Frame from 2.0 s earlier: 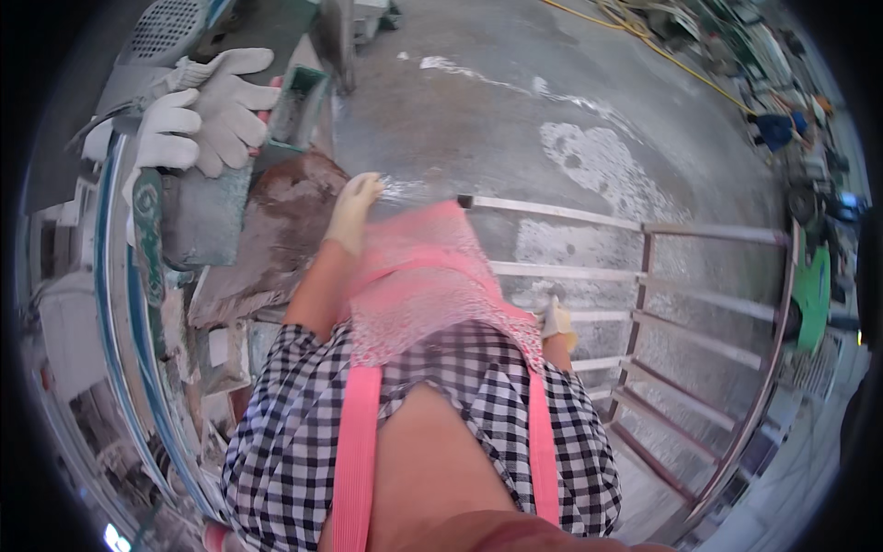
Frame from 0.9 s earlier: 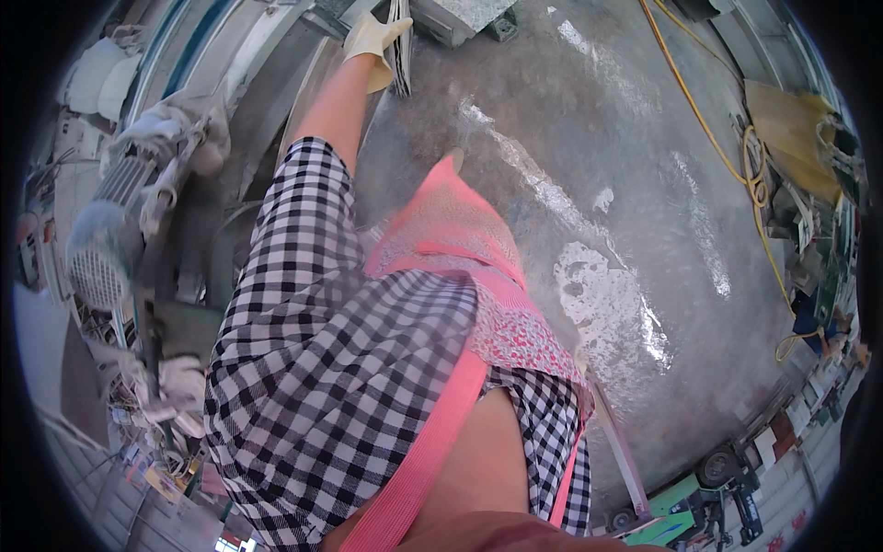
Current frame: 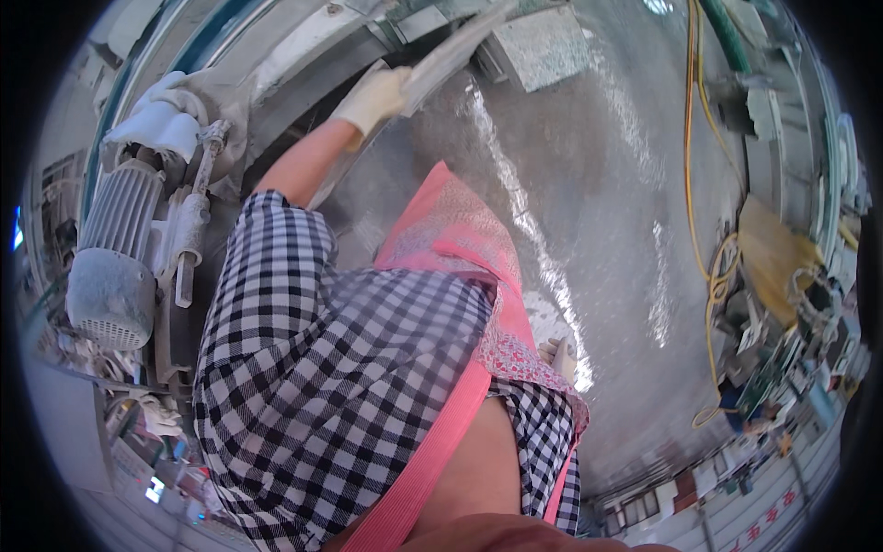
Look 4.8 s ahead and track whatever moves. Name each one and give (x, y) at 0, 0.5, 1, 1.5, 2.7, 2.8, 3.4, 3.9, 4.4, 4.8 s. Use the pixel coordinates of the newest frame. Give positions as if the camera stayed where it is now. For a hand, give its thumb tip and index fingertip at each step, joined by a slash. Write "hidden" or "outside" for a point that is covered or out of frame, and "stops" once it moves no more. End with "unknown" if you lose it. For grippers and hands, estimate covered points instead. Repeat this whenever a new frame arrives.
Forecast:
white triangular tile piece: hidden hidden (462, 30) (443, 32) (429, 89) (413, 98) hidden hidden (372, 264) (476, 239)
left hand: (402, 88)/(409, 73) (339, 114)/(340, 89) (308, 127)/(290, 99) (298, 140)/(275, 119) (416, 98)/(417, 104) (423, 106)/(428, 117) (339, 248)/(336, 248) (346, 285)/(344, 280) (394, 261)/(397, 262) (487, 228)/(489, 224)
right hand: (567, 338)/(552, 341) (568, 134)/(562, 142) (469, 24)/(482, 19) (450, 29)/(464, 25) (436, 83)/(433, 100) (426, 93)/(425, 108) (431, 65)/(447, 53) (492, 51)/(501, 57) (444, 50)/(448, 49) (335, 96)/(327, 98)

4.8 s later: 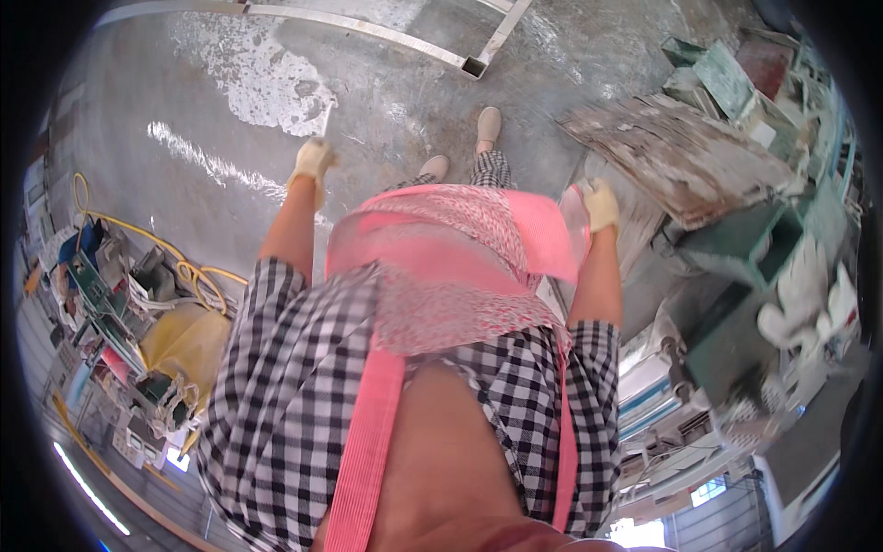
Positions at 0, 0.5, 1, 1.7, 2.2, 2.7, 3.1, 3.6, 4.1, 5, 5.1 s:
white triangular tile piece: (326, 121) (318, 189) (340, 221) (341, 218) (339, 219) (335, 217) (334, 219) (334, 222) (335, 217) (346, 234) (345, 232)
small four-sided white tile piece: hidden (522, 48) (479, 76) (475, 80) (474, 73) (474, 71) (474, 71) (474, 70) (475, 71) (458, 54) (458, 53)
left hand: (326, 144)/(329, 146) (321, 197)/(323, 203) (343, 228)/(344, 238) (345, 225)/(346, 236) (341, 226)/(343, 237) (337, 225)/(339, 235) (333, 228)/(337, 235) (332, 232)/(336, 240) (333, 228)/(337, 236) (347, 240)/(351, 249) (346, 237)/(350, 247)
right hand: (580, 189)/(585, 180) (529, 44)/(529, 49) (485, 83)/(483, 84) (478, 85)/(475, 91) (479, 78)/(477, 88) (495, 82)/(494, 94) (471, 83)/(496, 74) (467, 79)/(489, 72) (461, 79)/(486, 77) (469, 56)/(469, 55) (467, 51)/(470, 50)

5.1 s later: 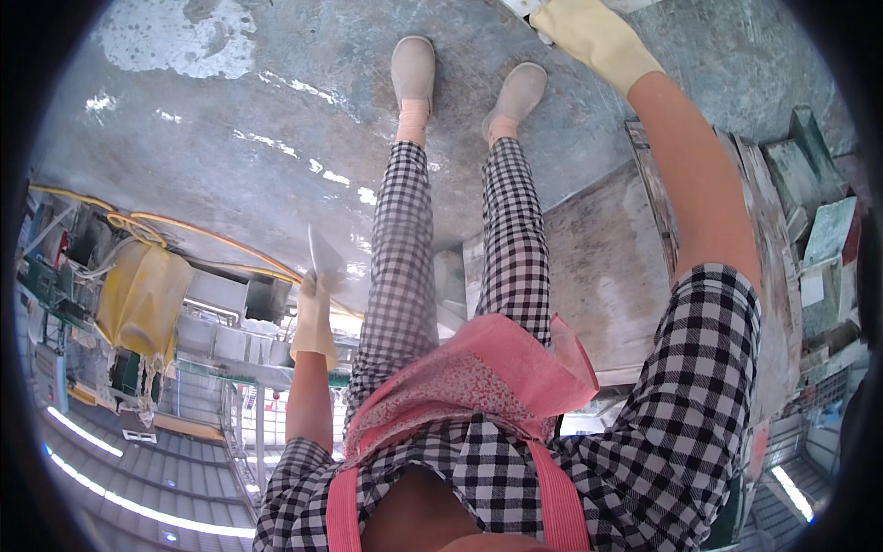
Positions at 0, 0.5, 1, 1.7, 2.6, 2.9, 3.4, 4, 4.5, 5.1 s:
white triangular tile piece: (323, 257) (326, 262) (320, 255) (480, 210) (532, 34) (547, 39) (530, 35) (521, 28) (555, 55) (526, 14)
left hand: (326, 267)/(330, 265) (331, 278)/(336, 277) (330, 277)/(333, 270) (459, 219)/(472, 221) (333, 226)/(337, 218) (330, 229)/(331, 219) (339, 237)/(342, 226) stops
right hand: (541, 18)/(545, 10) (557, 79)/(559, 81) (551, 166)/(543, 171) (497, 175)/(472, 169) (541, 39)/(537, 37) (563, 51)/(557, 43) (541, 49)/(533, 41) (529, 45)/(524, 44) (566, 47)/(557, 37) (579, 8)/(583, 3)

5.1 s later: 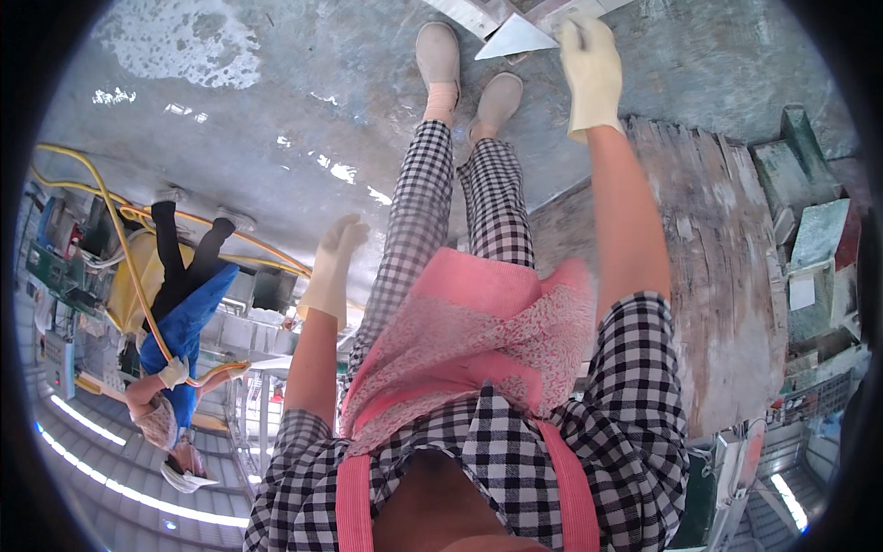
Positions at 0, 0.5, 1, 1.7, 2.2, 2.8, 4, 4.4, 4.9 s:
white triangular tile piece: (515, 39) (509, 37) (506, 38) (503, 35) (501, 34) (497, 32) hidden hidden hidden
left hand: (352, 225)/(356, 218) (347, 225)/(349, 218) (347, 223)/(351, 217) (343, 224)/(348, 215) (344, 223)/(350, 214) (302, 236)/(309, 217) (788, 385)/(755, 294) unknown
right hand: (565, 27)/(570, 21) (550, 33)/(545, 42) (547, 42)/(544, 44) (547, 43)/(543, 45) (541, 35)/(530, 39) (609, 213)/(595, 212) (816, 255)/(804, 246) (820, 285)/(812, 281) (849, 267)/(841, 259)

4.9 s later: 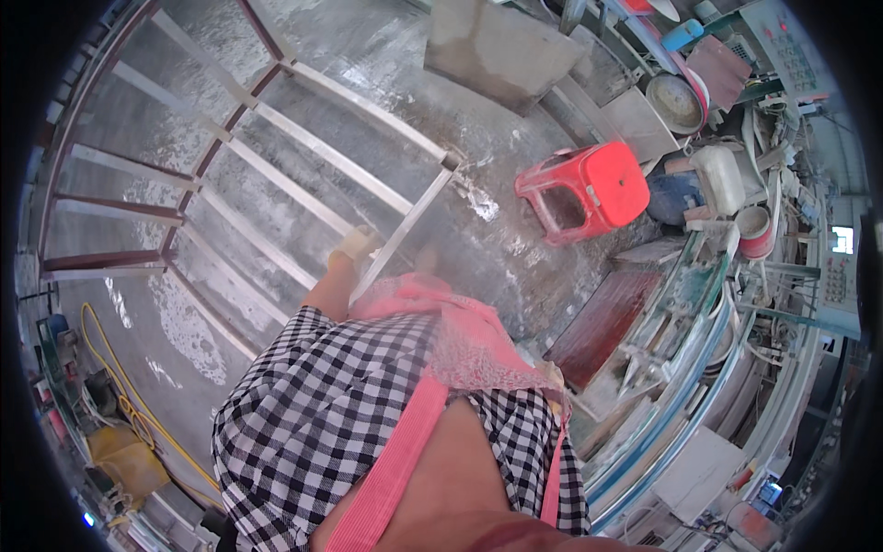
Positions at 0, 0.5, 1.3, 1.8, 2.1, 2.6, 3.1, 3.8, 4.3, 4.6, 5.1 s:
left hand: (375, 237)/(375, 239) (408, 173)/(403, 177) (460, 132)/(452, 137) (492, 87)/(485, 97) (482, 82)/(474, 89) (487, 84)/(480, 90) (489, 72)/(484, 78) (488, 60)/(477, 66) (449, 71)/(441, 77) (423, 99)/(419, 109) (393, 134)/(393, 140)
right hand: (546, 359)/(538, 362) (589, 277)/(583, 280) (628, 218)/(620, 222) (649, 164)/(643, 169) (653, 128)/(646, 134) (640, 188)/(631, 192) (632, 185)/(623, 185) (629, 182)/(621, 182) (618, 192)/(615, 199) (614, 157)/(609, 161) (572, 59)/(570, 61)

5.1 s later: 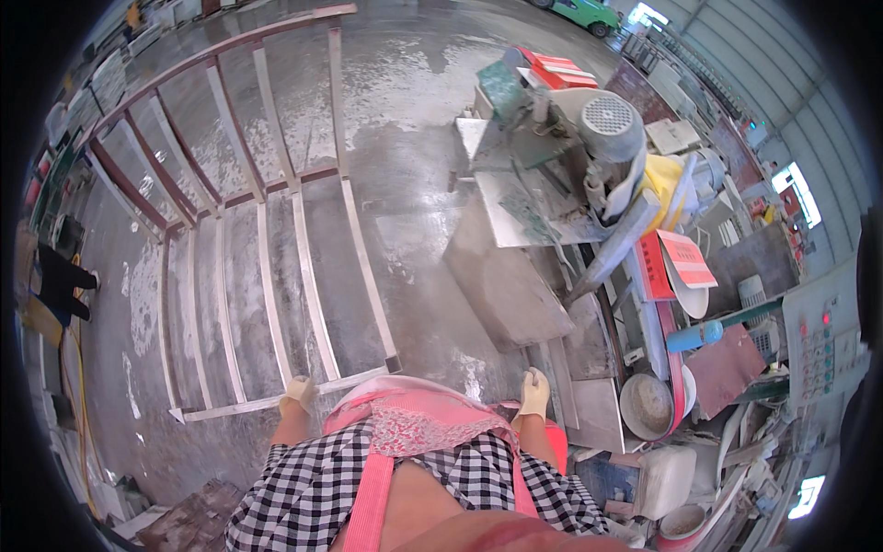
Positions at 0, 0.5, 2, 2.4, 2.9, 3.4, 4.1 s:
left hand: (310, 381)/(311, 383) (299, 391)/(305, 395) (306, 333)/(321, 353) (302, 358)/(308, 370) (310, 332)/(312, 343) (299, 311)/(304, 324) (303, 203)/(303, 212)
right hand: (528, 374)/(530, 370) (508, 329)/(513, 330) (421, 221)/(422, 228) (422, 227)/(422, 235) (421, 223)/(422, 230) (426, 210)/(423, 216) (453, 154)/(452, 160)

